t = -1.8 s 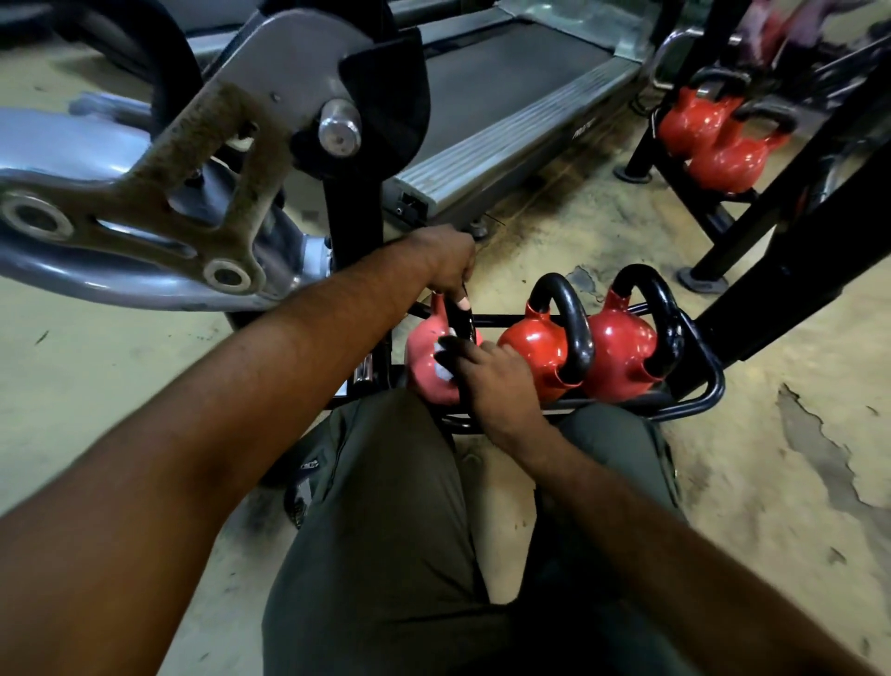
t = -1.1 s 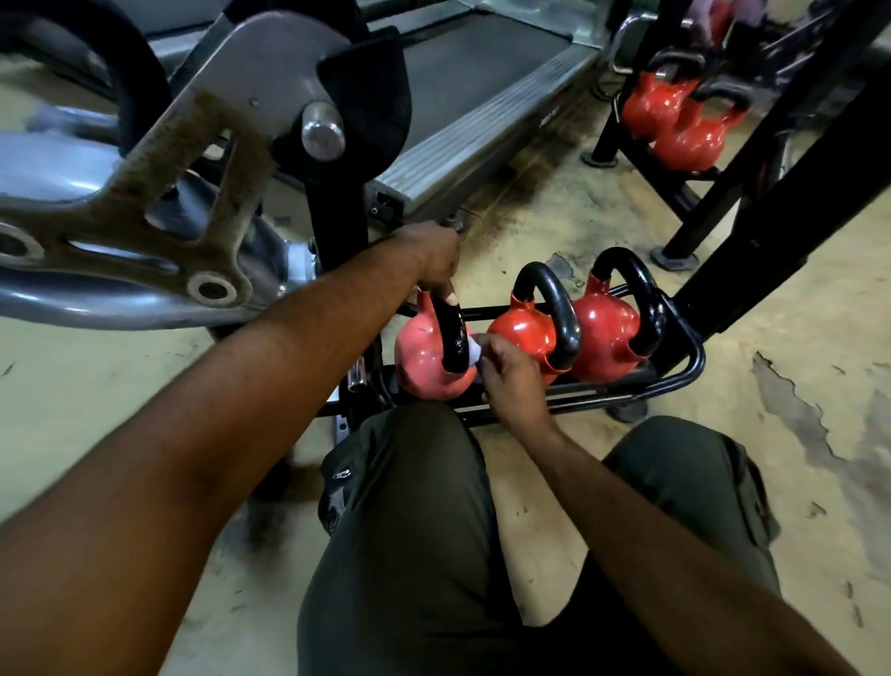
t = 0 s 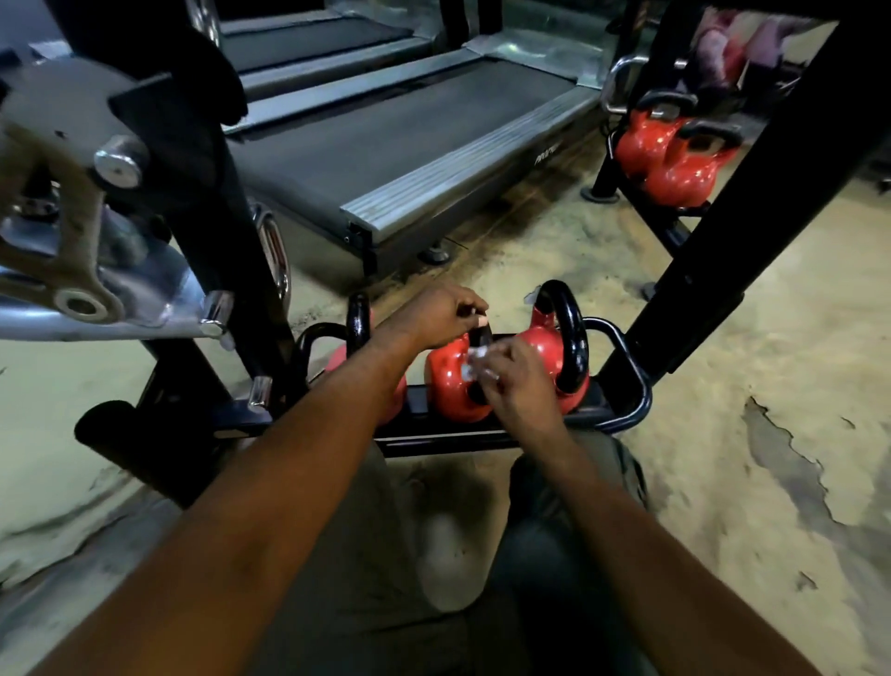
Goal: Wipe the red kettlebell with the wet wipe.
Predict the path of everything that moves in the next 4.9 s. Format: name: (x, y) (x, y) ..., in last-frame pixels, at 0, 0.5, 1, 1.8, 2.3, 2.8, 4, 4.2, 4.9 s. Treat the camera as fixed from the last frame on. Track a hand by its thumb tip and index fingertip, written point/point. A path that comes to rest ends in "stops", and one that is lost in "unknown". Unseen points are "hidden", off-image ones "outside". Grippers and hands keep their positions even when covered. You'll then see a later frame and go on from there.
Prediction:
white wet wipe: (473, 362) (476, 362) (479, 362) (485, 342) (479, 323) (473, 306) (450, 314) (456, 294) (454, 302)
left hand: (479, 320)/(481, 309) (483, 323)/(484, 309) (483, 324)/(484, 308) (479, 324)/(479, 305) (469, 312)/(476, 305) (468, 340)/(471, 322) (486, 349)/(488, 330) stops
right hand: (479, 376)/(472, 364) (476, 400)/(472, 388) (484, 373)/(483, 366) (480, 356)/(480, 347) (469, 343)/(463, 339) (472, 307)/(470, 305) (442, 311)/(449, 297) (466, 292)/(463, 294) (470, 304)/(471, 308)

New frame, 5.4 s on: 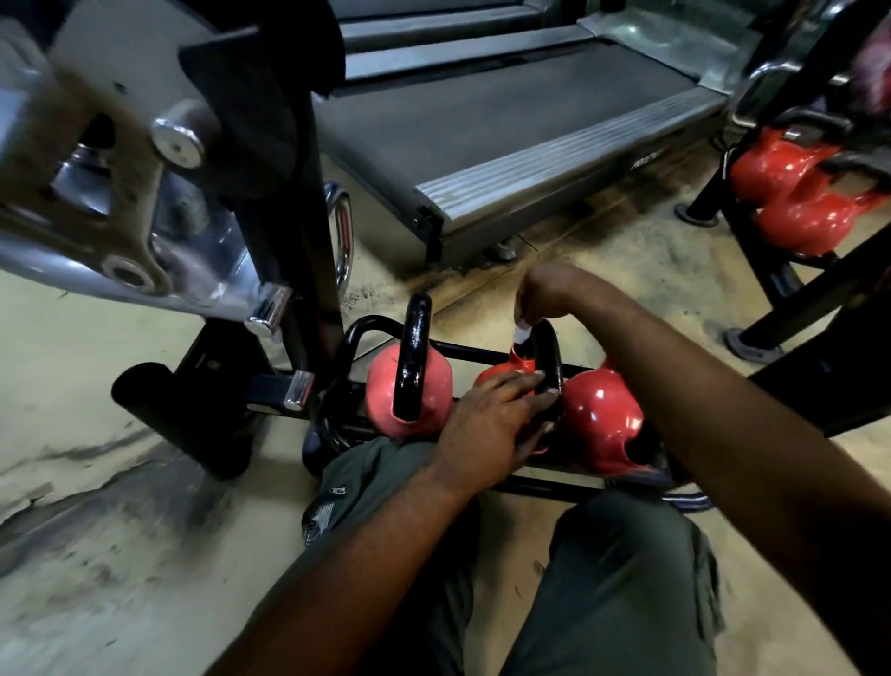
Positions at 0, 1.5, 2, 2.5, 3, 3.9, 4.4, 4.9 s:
white wet wipe: (522, 333) (527, 323) (524, 342) (525, 342) (534, 345) (552, 353) (531, 358) (565, 378)
left hand: (549, 421)/(553, 389) (548, 424)/(552, 388) (549, 423)/(555, 388) (548, 425)/(552, 391) (547, 427)/(554, 394) (533, 458)/(556, 428) (530, 462)/(553, 434) (529, 462)/(552, 435)
right hand: (521, 331)/(522, 319) (522, 328)/(529, 318) (521, 335)/(526, 322) (547, 351)/(527, 350) (518, 340)/(516, 333) (558, 359)/(556, 349) (540, 360)/(536, 355) (560, 394)/(556, 383)

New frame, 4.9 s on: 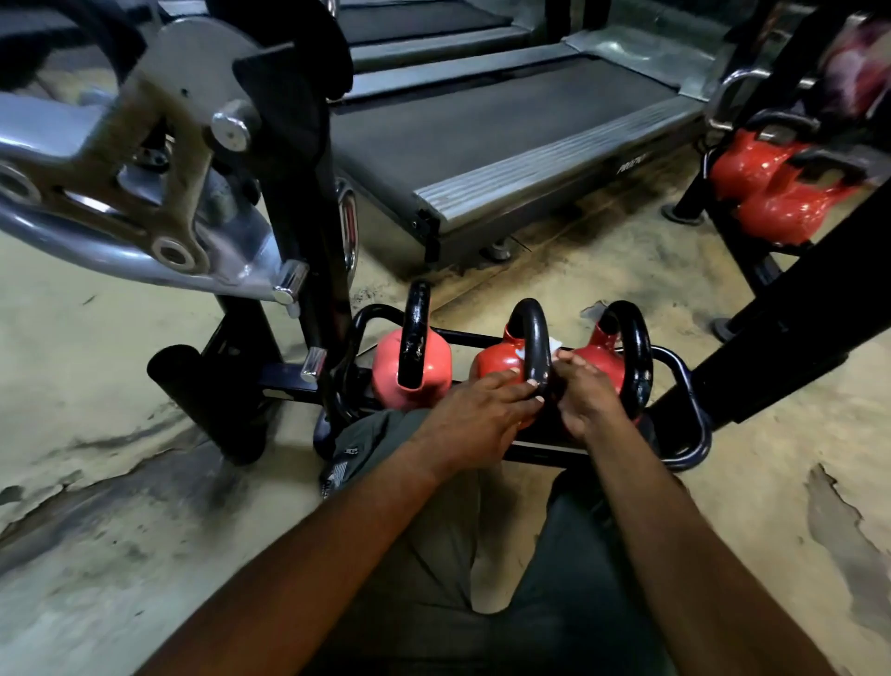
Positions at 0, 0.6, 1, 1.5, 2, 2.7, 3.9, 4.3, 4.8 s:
white wet wipe: (553, 348) (533, 359) (519, 366) hidden hidden (556, 359) (558, 374) (551, 384) (543, 397)
left hand: (520, 417)/(541, 394) (514, 431)/(538, 403) (519, 419)/(529, 410) (527, 309)/(536, 295) (538, 318)/(539, 312) stops
right hand: (549, 363)/(545, 353) (518, 340)/(516, 332) (523, 361)/(515, 358) (542, 354)/(524, 342) (517, 363)/(520, 360) (549, 373)/(532, 358) (554, 387)/(540, 375) (523, 411)/(512, 391) (508, 404)/(513, 394)

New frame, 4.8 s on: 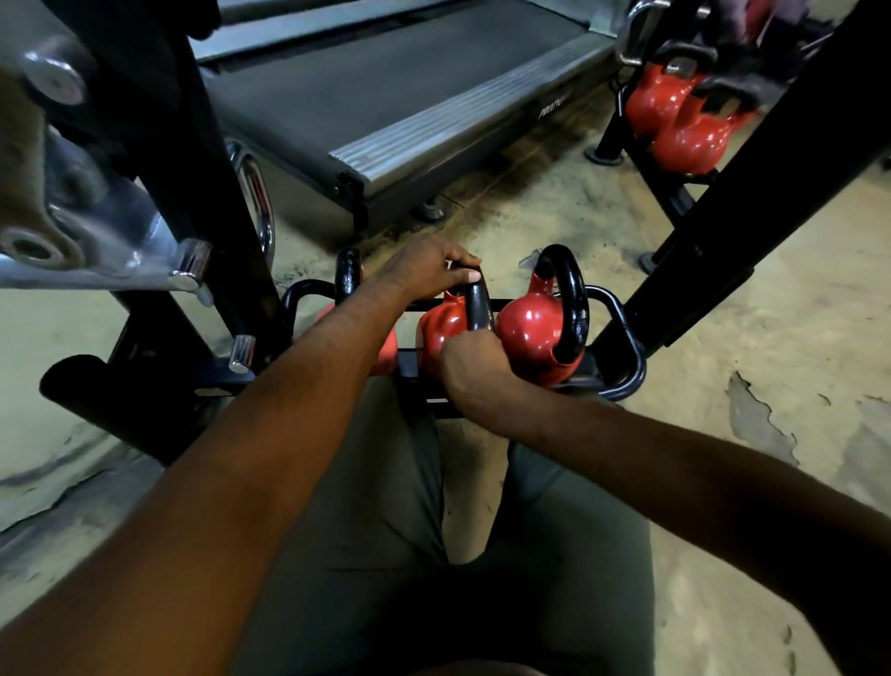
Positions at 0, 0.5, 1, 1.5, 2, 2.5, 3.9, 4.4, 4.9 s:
white wet wipe: (488, 350) (482, 364) (496, 318) (594, 302) (568, 344) (590, 314) (582, 292) (552, 263) (559, 246)
left hand: (474, 277)/(477, 261) (474, 278)/(474, 262) (472, 276)/(476, 261) (538, 281)/(553, 266) (584, 278)/(580, 260) (582, 278)/(582, 263) (565, 315)/(570, 297) (566, 326)/(572, 305) (564, 318)/(573, 297)
right hand: (454, 362)/(458, 352) (493, 368)/(490, 365) (498, 329)/(491, 322) (589, 309)/(591, 299) (560, 367)/(555, 351) (591, 320)/(586, 307) (581, 293)/(579, 286) (553, 260)/(554, 257) (557, 250)/(558, 237)

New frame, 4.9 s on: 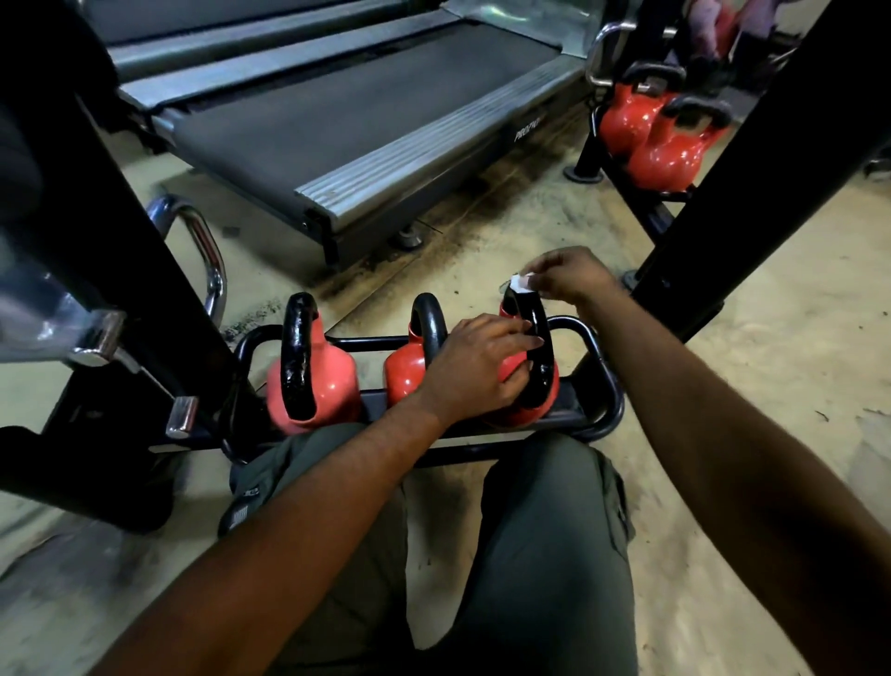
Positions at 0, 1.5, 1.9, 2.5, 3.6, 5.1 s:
white wet wipe: (522, 283) (497, 297) (527, 281) (508, 277) hidden (534, 306)
left hand: (526, 363)/(536, 339) (541, 360)/(543, 330) (540, 365)/(543, 330) (540, 364)/(541, 329) (540, 365)/(543, 330) (522, 413)/(540, 373)
right hand: (520, 288)/(520, 274) (500, 294)/(513, 297) (524, 278)/(523, 275) (512, 276)/(517, 281) (515, 301)/(509, 291) (538, 304)/(540, 306)

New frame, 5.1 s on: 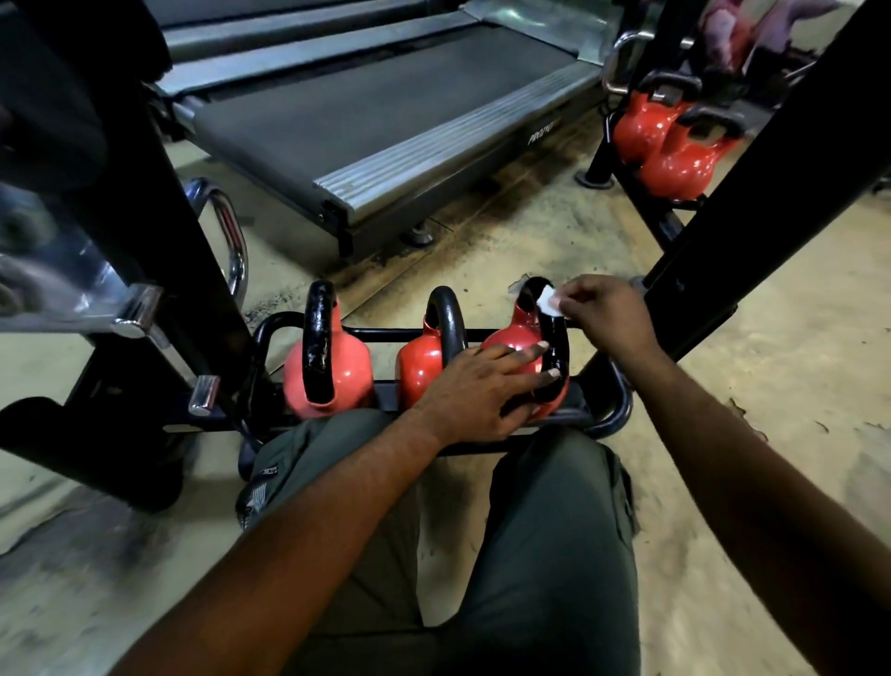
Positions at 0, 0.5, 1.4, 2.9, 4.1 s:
white wet wipe: (550, 301) (546, 314) (572, 341) (537, 368) (536, 372)
left hand: (535, 404)/(554, 366) (535, 407)/(553, 368) (536, 298)/(556, 290) (528, 329)/(551, 308) (526, 328)/(549, 309)
right hand: (554, 299)/(556, 302) (552, 314)/(557, 311) (569, 345)/(565, 343) (537, 395)/(534, 378) (539, 392)/(542, 388)

